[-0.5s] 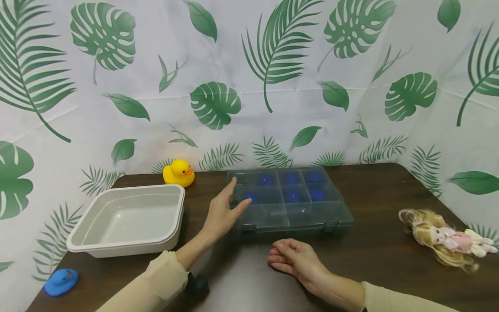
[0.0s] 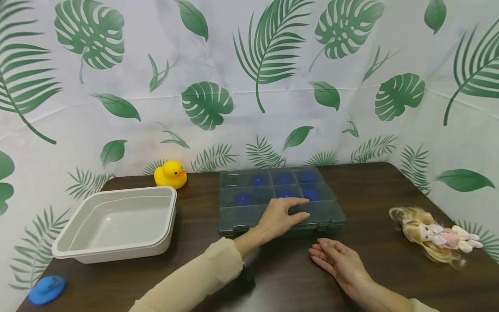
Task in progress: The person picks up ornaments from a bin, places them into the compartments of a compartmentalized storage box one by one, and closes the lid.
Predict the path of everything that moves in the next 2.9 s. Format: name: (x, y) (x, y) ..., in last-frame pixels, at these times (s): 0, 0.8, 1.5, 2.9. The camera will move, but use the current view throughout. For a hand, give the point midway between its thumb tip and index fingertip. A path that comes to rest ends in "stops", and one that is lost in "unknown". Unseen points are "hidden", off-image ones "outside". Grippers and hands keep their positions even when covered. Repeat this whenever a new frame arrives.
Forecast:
left hand: (310, 208) (318, 216) stops
right hand: (319, 240) (332, 236) (329, 235) (328, 229)

